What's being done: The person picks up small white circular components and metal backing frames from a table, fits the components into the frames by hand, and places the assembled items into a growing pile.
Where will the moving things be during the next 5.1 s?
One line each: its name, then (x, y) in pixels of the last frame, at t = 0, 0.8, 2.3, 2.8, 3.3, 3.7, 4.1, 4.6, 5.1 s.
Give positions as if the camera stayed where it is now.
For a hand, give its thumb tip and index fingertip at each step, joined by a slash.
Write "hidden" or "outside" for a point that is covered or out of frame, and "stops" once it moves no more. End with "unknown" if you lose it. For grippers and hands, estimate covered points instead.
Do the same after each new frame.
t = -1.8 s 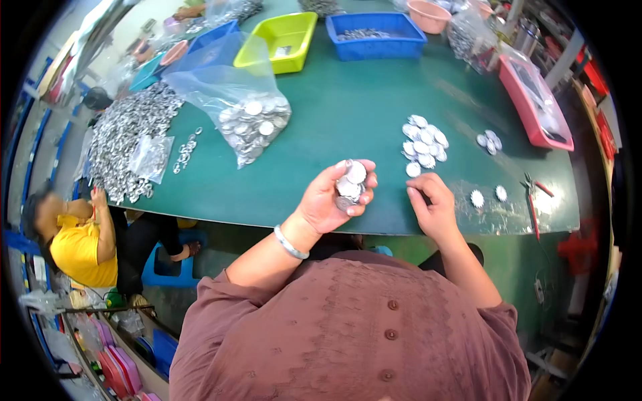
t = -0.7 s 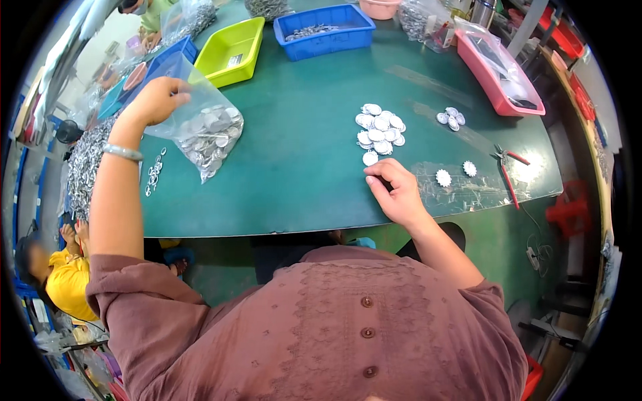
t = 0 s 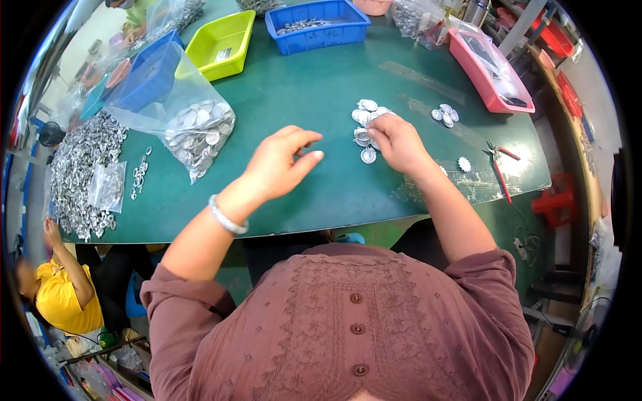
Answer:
round silver and white pendant: (369, 125) (330, 133) (317, 140) (316, 133) (325, 142) (329, 145) (341, 147) stops
left hand: (317, 156)/(319, 139) (323, 132)/(330, 130) (315, 129)/(338, 129) (314, 126)/(331, 116) (322, 140)/(340, 132) (326, 140)/(344, 136) (330, 146)/(340, 138) stops
right hand: (372, 132)/(371, 130) (347, 134)/(346, 137) (364, 143)/(370, 135) (335, 141)/(333, 143) (341, 141)/(338, 145) (344, 142)/(341, 148) (354, 146)/(350, 151) (357, 151)/(351, 150) (356, 154)/(352, 151)

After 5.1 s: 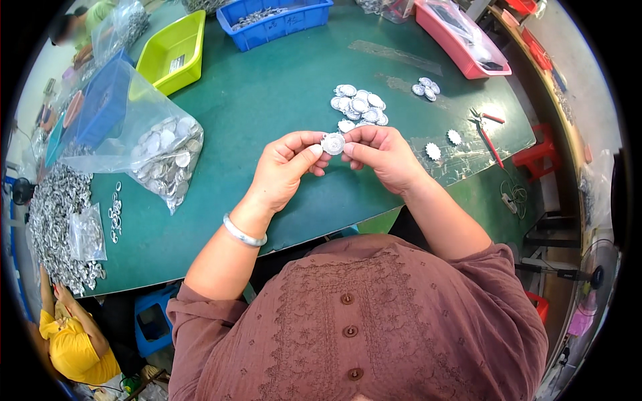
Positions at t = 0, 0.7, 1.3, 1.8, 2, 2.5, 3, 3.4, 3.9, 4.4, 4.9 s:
round silver and white pendant: (333, 143) (391, 97) (396, 97) stops
round silver and white pendant: hidden hidden (361, 106) (335, 126) (319, 144) (320, 146) (323, 137) (324, 136) (313, 142) (314, 144) (304, 159)
left hand: (317, 147)/(324, 137) (314, 146)/(323, 137) (315, 146)/(323, 138) (312, 139)/(322, 138) (308, 137)/(317, 141) (309, 136)/(322, 141) (308, 136)/(317, 138) (308, 136)/(318, 134) (297, 125)/(326, 131) (290, 122)/(326, 135) (311, 144)/(321, 140)
right hand: (346, 147)/(341, 144) (398, 102)/(395, 101) (364, 112)/(361, 97) (340, 137)/(331, 109) (327, 153)/(314, 120) (335, 144)/(330, 135) (337, 135)/(329, 134) (337, 135)/(330, 135) (329, 139)/(323, 140) (369, 138)/(365, 132) (363, 160)/(361, 145)

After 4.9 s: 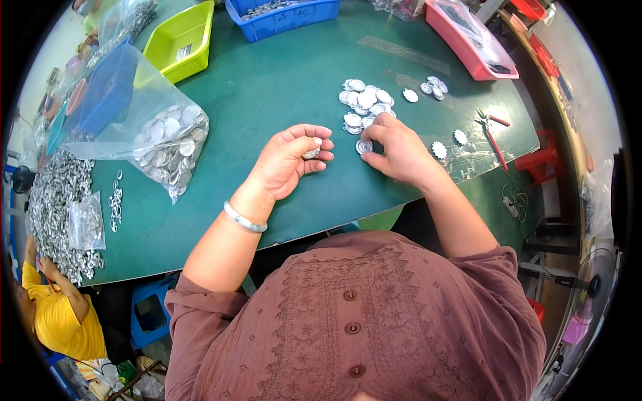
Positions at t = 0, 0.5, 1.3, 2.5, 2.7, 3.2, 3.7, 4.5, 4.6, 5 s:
round silver and white pendant: (364, 147) (356, 158) (341, 142) (318, 128) (318, 128) (304, 143) stops
round silver and white pendant: hidden hidden hidden (371, 123) (372, 124) (354, 115) (327, 125) (316, 129) stops
left hand: (318, 137)/(328, 134) (327, 144)/(333, 143) (328, 145)/(338, 138) (293, 113)/(333, 121) (292, 112)/(333, 121) (308, 126)/(320, 124) (314, 129)/(319, 129) (303, 118)/(328, 117) (297, 113)/(328, 116) (288, 110)/(331, 117)
right hand: (369, 155)/(368, 140) (364, 164)/(360, 141) (354, 143)/(351, 139) (377, 122)/(375, 114) (373, 125)/(371, 115) (362, 119)/(360, 112) (341, 121)/(336, 121) (333, 138)/(332, 130) (346, 130)/(345, 120) (363, 144)/(364, 125)

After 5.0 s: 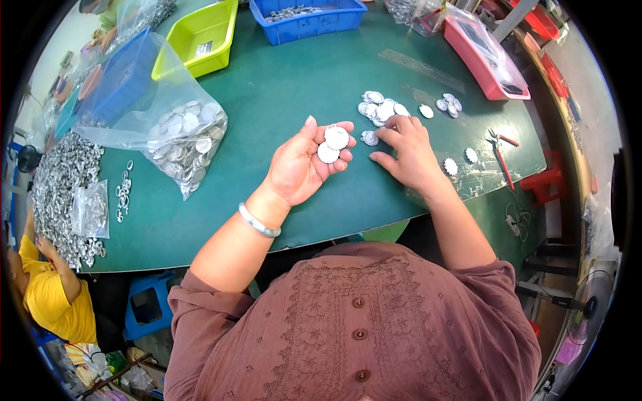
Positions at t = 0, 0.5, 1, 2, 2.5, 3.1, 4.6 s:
round silver and white pendant: (336, 137) (333, 138) (323, 149) (329, 157) (329, 153) (325, 156) hidden
round silver and white pendant: (369, 137) (369, 138) (368, 138) (348, 136) (334, 138) (331, 141) (325, 161)
round silver and white pendant: hidden hidden hidden hidden hidden (386, 141) (347, 138)
left hand: (309, 116)/(350, 127) (310, 118)/(347, 128) (329, 143)/(338, 132) (335, 135)/(345, 138) (312, 119)/(348, 129) (303, 114)/(346, 131) (337, 140)/(341, 140)
right hand: (378, 155)/(380, 137) (377, 146)/(377, 133) (376, 144)/(374, 131) (357, 142)/(359, 137) (384, 137)/(386, 126) (390, 154)/(392, 147) (349, 147)/(355, 134)

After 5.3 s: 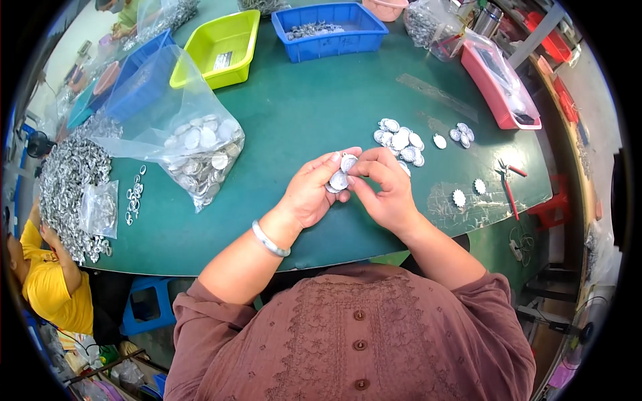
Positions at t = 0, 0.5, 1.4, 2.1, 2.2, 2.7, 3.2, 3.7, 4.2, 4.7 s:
round silver and white pendant: (349, 163) (341, 165) hidden (318, 169) (319, 170) (321, 170) (325, 173) (319, 175) (316, 175) (322, 177)
round silver and white pendant: hidden (401, 172) (368, 166) (339, 145) (340, 147) (342, 145) (327, 158) (323, 158) (320, 159) (323, 164)
left hand: (335, 150)/(357, 153) (328, 147)/(352, 155) (358, 160)/(362, 169) (322, 138)/(331, 146) (324, 141)/(332, 148) (321, 143)/(334, 144) (315, 135)/(342, 144) (296, 129)/(344, 147) (294, 128)/(342, 148) (322, 143)/(339, 149)
right hand: (355, 179)/(357, 173) (414, 168)/(415, 162) (374, 180)/(369, 157) (346, 141)/(347, 145) (348, 143)/(346, 146) (353, 139)/(347, 139) (344, 153)/(337, 150) (395, 122)/(388, 118) (389, 146)/(389, 132) (393, 147)/(389, 132)

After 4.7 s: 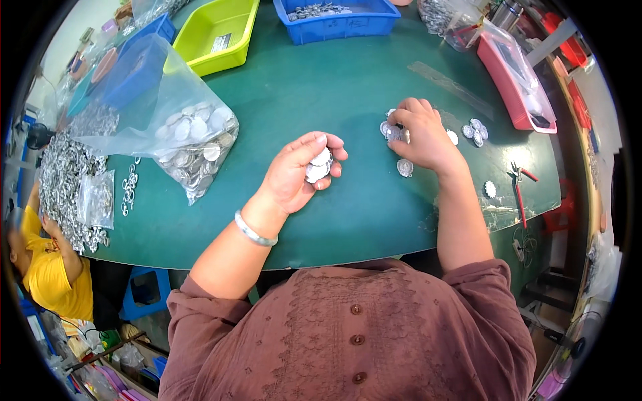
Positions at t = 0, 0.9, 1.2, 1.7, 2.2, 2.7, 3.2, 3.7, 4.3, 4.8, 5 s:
round silver and white pendant: (396, 133) (350, 142) (341, 145) (352, 156) (351, 154) (344, 151) (342, 146) (342, 145) (325, 142) (322, 150) (320, 151)
left hand: (319, 135)/(337, 142) (347, 150)/(354, 158) (341, 147)/(349, 156) (347, 154)/(352, 164) (346, 154)/(350, 164) (335, 146)/(342, 152) (325, 143)/(336, 146) (324, 143)/(334, 145) (313, 131)/(342, 135) (297, 121)/(345, 138) (295, 121)/(343, 140)
right hand: (398, 139)/(394, 123) (356, 149)/(364, 144) (353, 157)/(353, 148) (358, 153)/(355, 145) (358, 153)/(355, 144) (356, 150)/(355, 143) (354, 143)/(351, 143) (356, 140)/(351, 142) (345, 161)/(334, 148) (403, 105)/(398, 99) (408, 106)/(404, 100)

